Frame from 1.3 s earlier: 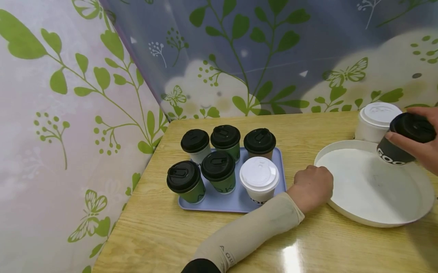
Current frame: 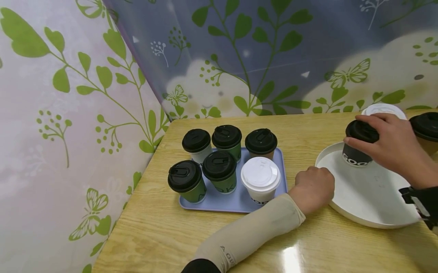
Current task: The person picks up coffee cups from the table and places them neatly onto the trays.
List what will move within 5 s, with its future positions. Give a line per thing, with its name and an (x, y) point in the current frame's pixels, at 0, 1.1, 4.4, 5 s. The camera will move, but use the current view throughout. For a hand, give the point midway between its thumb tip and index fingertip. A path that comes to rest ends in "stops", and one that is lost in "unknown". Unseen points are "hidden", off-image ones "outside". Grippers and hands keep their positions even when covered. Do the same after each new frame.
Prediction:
dark gray coffee cup with black lid: (360, 143) (357, 142) (345, 145) (345, 145)
left hand: (320, 184) (320, 184) (344, 214) (345, 215)

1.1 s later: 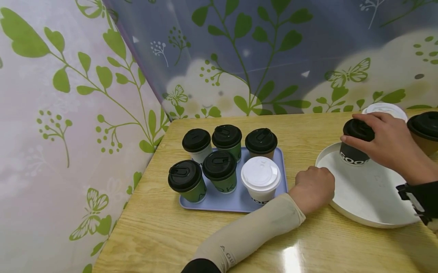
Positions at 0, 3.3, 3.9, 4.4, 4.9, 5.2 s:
dark gray coffee cup with black lid: (357, 142) (345, 144) stops
green coffee cup with black lid: hidden hidden hidden (393, 172) (376, 174) (370, 176)
left hand: (320, 184) (344, 213) (346, 215) (347, 215) (347, 218) (349, 220)

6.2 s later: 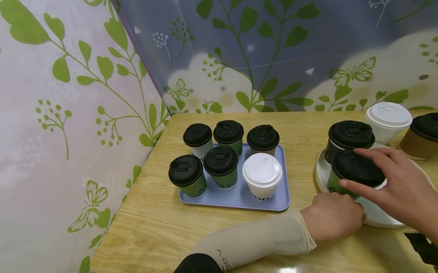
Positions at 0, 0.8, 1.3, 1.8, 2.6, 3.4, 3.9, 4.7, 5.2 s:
large white coffee cup with white lid: (387, 123) (387, 123) (387, 123) (384, 122) (381, 122) (397, 116) (400, 122) (402, 131) (403, 136)
right hand: (342, 165) (337, 166) (381, 125) (379, 109) (373, 115) (386, 102) (388, 108) (390, 115) unknown

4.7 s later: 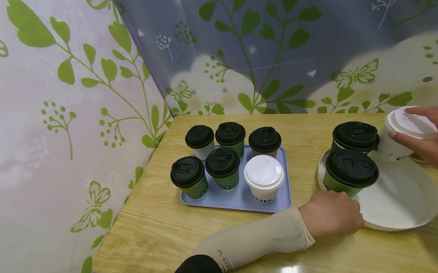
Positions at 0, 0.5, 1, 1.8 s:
large white coffee cup with white lid: (405, 133) (406, 138) (407, 143) (400, 149)

